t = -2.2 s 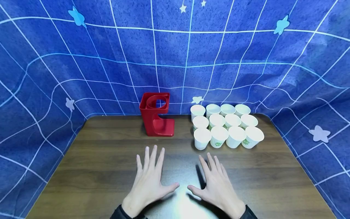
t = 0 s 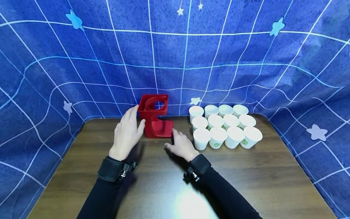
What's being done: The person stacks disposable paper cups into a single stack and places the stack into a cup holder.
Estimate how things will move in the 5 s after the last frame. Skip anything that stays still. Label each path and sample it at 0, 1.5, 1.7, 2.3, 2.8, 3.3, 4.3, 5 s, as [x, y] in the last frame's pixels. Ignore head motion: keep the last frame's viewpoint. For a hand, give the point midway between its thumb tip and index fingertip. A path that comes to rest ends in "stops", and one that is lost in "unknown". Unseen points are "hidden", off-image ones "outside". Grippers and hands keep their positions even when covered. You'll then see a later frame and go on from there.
red plastic cup holder: [154, 115] [157, 120] [157, 122] [157, 128] [156, 135] [155, 139] stops
left hand: [137, 113] [140, 117] [140, 118] [141, 127] [138, 136] [137, 142] [136, 153] [173, 179]
right hand: [165, 136] [168, 142] [169, 144] [170, 151] [169, 157] [169, 161] [174, 164] [187, 173]

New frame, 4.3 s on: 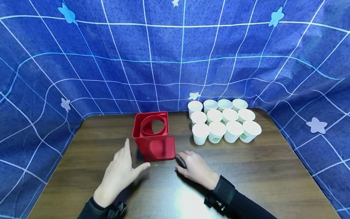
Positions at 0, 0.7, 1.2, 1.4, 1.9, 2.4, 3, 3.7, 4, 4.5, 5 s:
left hand: [134, 149] [172, 175] [189, 170] [189, 166] [190, 166] [191, 168] [190, 161] [196, 145] [196, 137] [194, 129] [197, 129]
right hand: [172, 160] [186, 169] [199, 165] [200, 161] [200, 158] [200, 157] [202, 155] [216, 142] [220, 141] [221, 141] [223, 142]

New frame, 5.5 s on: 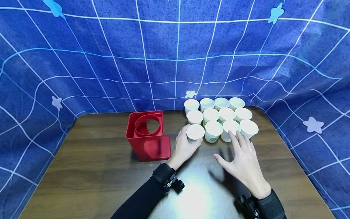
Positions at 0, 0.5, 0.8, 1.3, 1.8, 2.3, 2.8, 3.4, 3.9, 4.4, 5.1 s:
white paper cup: [195, 133] [192, 144] [189, 151] [183, 165] [180, 173] stops
white paper cup: [213, 131] [213, 131] [213, 131] [213, 131] [213, 131] [213, 131] [213, 131] [213, 131] [210, 131] [210, 134] [206, 137]
left hand: [192, 132] [190, 143] [187, 151] [182, 163] [179, 172] stops
right hand: [219, 144] [217, 145] [216, 145] [216, 145] [215, 144] [213, 137] [213, 129] [208, 131] [207, 129] [207, 133] [202, 136]

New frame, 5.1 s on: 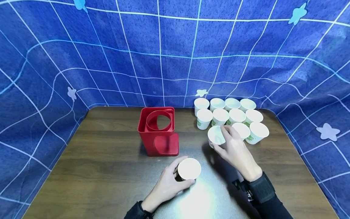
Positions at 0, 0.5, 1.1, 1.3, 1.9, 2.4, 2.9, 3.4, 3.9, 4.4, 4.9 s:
white paper cup: [217, 136] [212, 142] [204, 150] [201, 153] [194, 164] [192, 167] stops
right hand: [213, 135] [207, 141] [197, 150] [194, 153] [187, 165] [185, 169] [186, 169] [186, 170] [187, 168] [197, 157] [226, 142]

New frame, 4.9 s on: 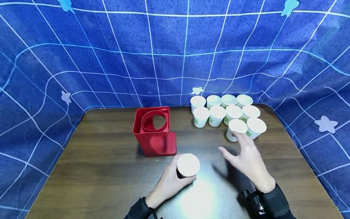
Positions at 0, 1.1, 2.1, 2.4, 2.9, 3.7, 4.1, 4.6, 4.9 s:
white paper cup: [236, 129] [236, 129] [233, 128] [232, 131] [222, 136] [208, 141] [200, 147] [192, 155] [190, 159]
right hand: [222, 140] [239, 133] [232, 127] [231, 130] [220, 135] [208, 139] [199, 147] [191, 154] [189, 158]

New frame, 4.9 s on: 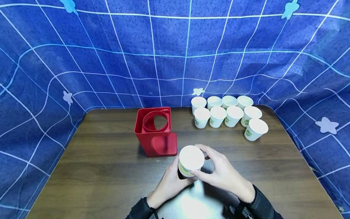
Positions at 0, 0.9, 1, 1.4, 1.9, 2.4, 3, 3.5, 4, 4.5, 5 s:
right hand: [190, 158] [188, 161] [188, 162] [187, 163] [187, 163] [187, 164] [187, 165] [189, 165] [204, 155] [231, 133] [256, 120]

